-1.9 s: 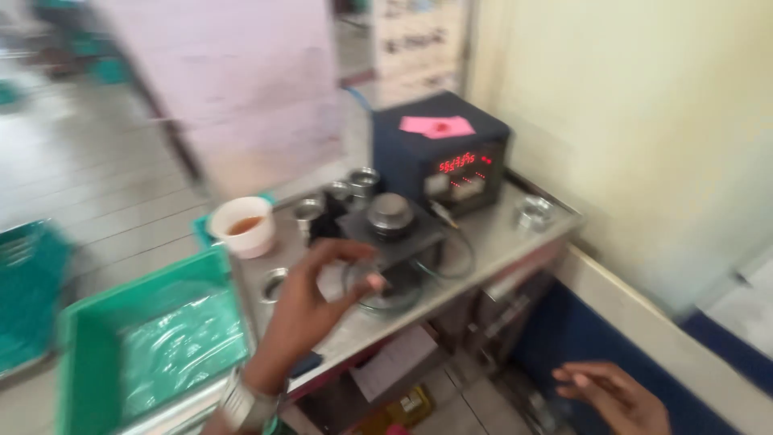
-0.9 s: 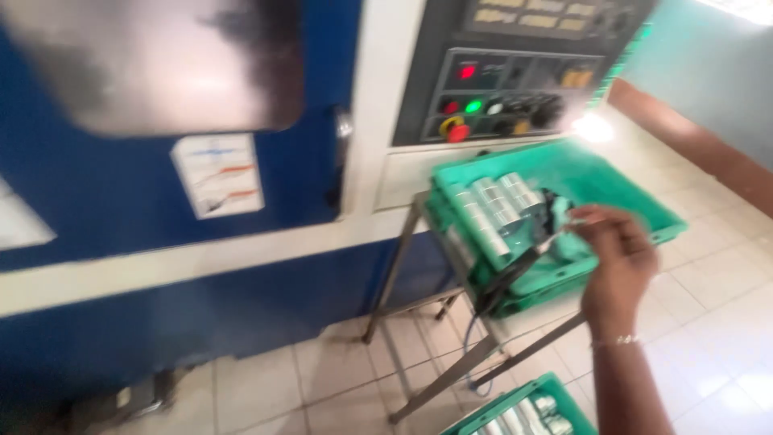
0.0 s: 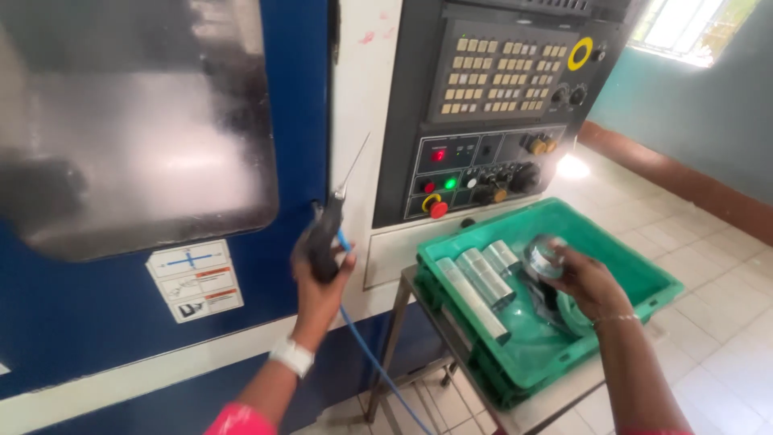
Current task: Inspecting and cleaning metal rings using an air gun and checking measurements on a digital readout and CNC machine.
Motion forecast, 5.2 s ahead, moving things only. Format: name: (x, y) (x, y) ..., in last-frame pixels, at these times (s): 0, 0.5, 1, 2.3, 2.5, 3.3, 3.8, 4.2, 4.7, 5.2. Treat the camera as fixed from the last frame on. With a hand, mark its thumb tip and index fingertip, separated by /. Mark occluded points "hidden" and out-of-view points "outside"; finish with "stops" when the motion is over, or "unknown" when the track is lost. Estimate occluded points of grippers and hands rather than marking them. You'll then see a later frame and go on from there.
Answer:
black air gun with blue trigger: (325, 236) (342, 204) (222, 250) (88, 287) (111, 290) (179, 244) (242, 217) (240, 194) (224, 177) (221, 179)
blue sliding machine door with window: (145, 181) (111, 180) outside outside stops
shiny metal ring: (546, 256) (406, 301) (370, 290) (280, 198) (247, 184) (210, 164) (277, 210) (312, 243) (330, 252) (313, 249)
shiny metal ring: hidden hidden hidden (202, 176) (202, 176) (204, 174) (277, 223) hidden hidden hidden
left hand: (360, 259)/(337, 238) (358, 236)/(343, 236) (265, 272)/(253, 278) (147, 295)/(125, 300) (157, 293)/(76, 301) (213, 260)/(184, 253) (254, 236)/(230, 240) (235, 216)/(222, 210) (213, 206)/(208, 199) (208, 204)/(201, 199)
right hand: (550, 250)/(546, 258) (455, 278)/(427, 329) (383, 268)/(366, 273) (280, 178)/(269, 196) (248, 160)/(232, 183) (206, 138)/(194, 163) (269, 189)/(270, 209) (303, 224)/(301, 244) (331, 237)/(321, 253) (314, 235)/(305, 251)

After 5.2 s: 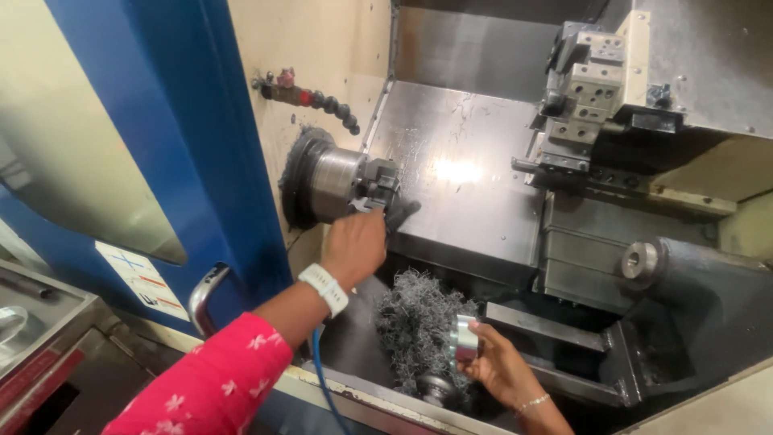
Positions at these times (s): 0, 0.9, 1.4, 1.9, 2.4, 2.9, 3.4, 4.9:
black air gun with blue trigger: (396, 215) (182, 257) (180, 257) (179, 262) (177, 264) (182, 266) (192, 274) (243, 256)
blue sliding machine door with window: (121, 175) (121, 175) (121, 175) (121, 175) (121, 175) (121, 175) (121, 175) (231, 212)
shiny metal ring: (465, 338) (363, 204) (356, 197) (382, 204) (392, 204) (384, 200) (382, 197) (313, 210)
left hand: (373, 234)/(370, 225) (224, 291)/(219, 256) (222, 285)/(213, 252) (232, 283)/(220, 257) (234, 284)/(221, 259) (235, 286)/(223, 259) (243, 287)/(231, 261) (274, 293)/(271, 274)
right hand: (474, 325)/(458, 330) (399, 197)/(393, 204) (391, 198)/(391, 210) (389, 206)/(391, 215) (392, 206)/(396, 216) (386, 204)/(392, 213) (382, 202)/(385, 211) outside

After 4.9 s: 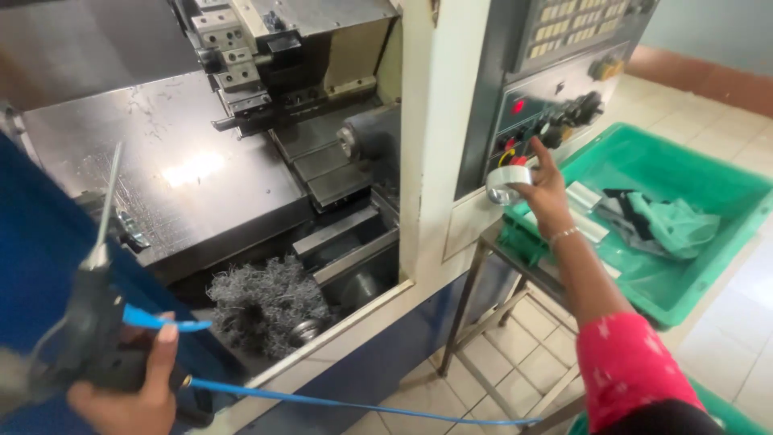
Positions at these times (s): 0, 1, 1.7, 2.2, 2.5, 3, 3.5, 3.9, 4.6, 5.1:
black air gun with blue trigger: (91, 332) outside outside outside outside outside outside outside outside outside
blue sliding machine door with window: (48, 278) (24, 381) stops
shiny metal ring: (508, 184) (408, 328) (416, 356) (402, 366) (403, 372) (403, 385) (429, 391) (428, 378) (435, 393) (433, 399)
left hand: (165, 330)/(142, 323) outside outside outside outside outside outside outside outside outside
right hand: (505, 186)/(525, 140) (409, 319)/(406, 313) (419, 347)/(414, 344) (409, 356)/(404, 353) (407, 383)/(393, 352) (400, 377)/(388, 357) (395, 352)/(388, 361) (392, 341)/(400, 357) (405, 353)/(417, 366) (394, 365)/(402, 377)

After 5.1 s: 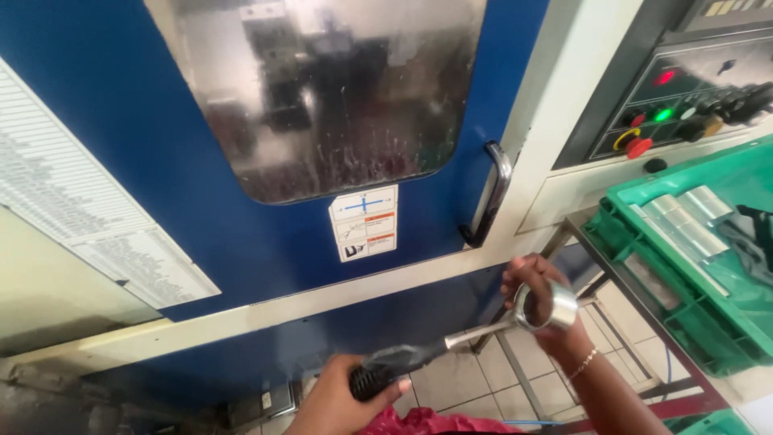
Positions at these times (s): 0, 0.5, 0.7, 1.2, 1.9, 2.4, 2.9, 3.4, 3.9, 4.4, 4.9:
black air gun with blue trigger: (394, 365) (431, 362) (519, 323) (757, 334) hidden hidden hidden hidden hidden hidden hidden
shiny metal ring: (546, 308) (582, 345) (663, 395) outside outside outside outside outside outside outside outside
left hand: (405, 389)/(370, 368) (440, 383)/(412, 369) (543, 354)/(523, 342) (767, 366)/(747, 290) outside outside outside outside outside outside outside
right hand: (516, 270)/(518, 284) (598, 336)/(579, 330) (702, 394)/(661, 369) outside (381, 386)/(356, 395) outside outside outside outside outside outside

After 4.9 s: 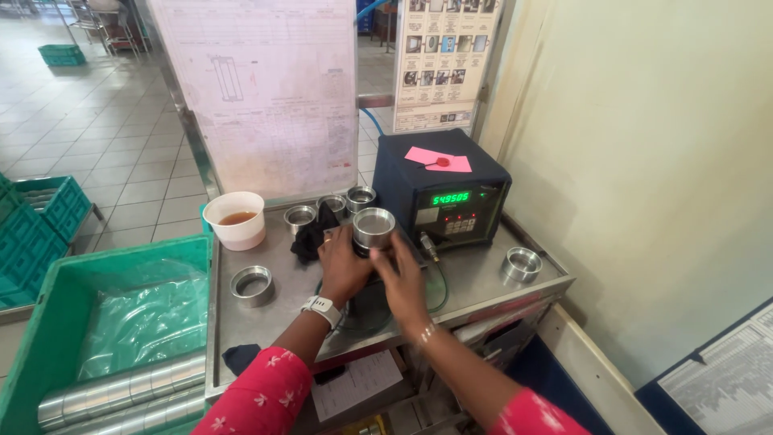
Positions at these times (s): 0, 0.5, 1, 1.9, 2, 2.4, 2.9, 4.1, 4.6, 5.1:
shiny metal ring: (373, 227) (354, 213) (289, 293) hidden hidden hidden hidden hidden hidden hidden
left hand: (388, 252)/(354, 225) (373, 230)/(343, 195) (303, 318)/(304, 275) outside outside unknown
right hand: (377, 252)/(390, 233) (501, 381)/(495, 371) (605, 380)/(596, 375) unknown

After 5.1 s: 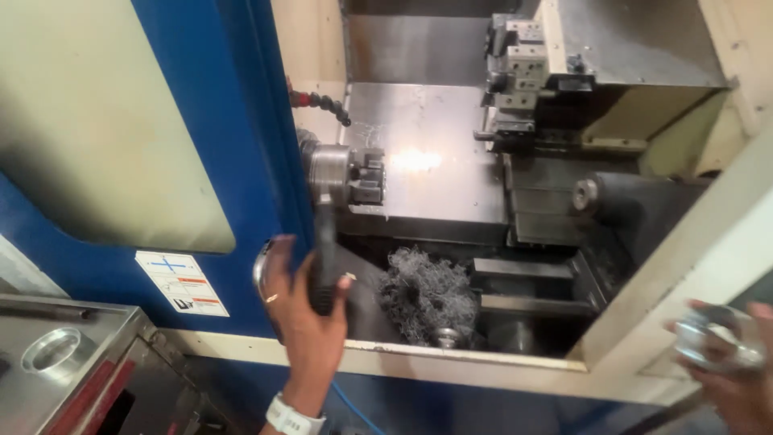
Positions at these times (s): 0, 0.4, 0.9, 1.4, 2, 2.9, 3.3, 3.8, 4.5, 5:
black air gun with blue trigger: (322, 256) (399, 239) (324, 269) (325, 263) (399, 197) (404, 186) (406, 286) (225, 242) (220, 239) (224, 245)
shiny metal ring: (383, 179) (383, 179) (365, 181) (402, 234) (448, 301) hidden hidden hidden hidden hidden
shiny metal ring: (715, 341) (538, 255) (385, 175) (384, 151) (470, 282) (483, 285) (441, 255) (371, 192) (375, 194) (377, 196)
left hand: (351, 275)/(321, 255) (412, 255)/(386, 258) (352, 285)/(328, 283) (352, 285)/(327, 271) (387, 220)/(385, 210) (392, 214)/(384, 204) (412, 305)/(396, 305) (259, 264)/(247, 237) (267, 262)/(253, 235) (271, 268)/(256, 242)
right hand: (725, 292)/(675, 299) (540, 232)/(525, 242) (389, 148)/(376, 164) (388, 124)/(378, 144) (473, 250)/(455, 275) (490, 275)/(476, 287) (445, 242)/(435, 252) (373, 179)/(369, 188) (372, 186)/(375, 190) (372, 189)/(377, 192)

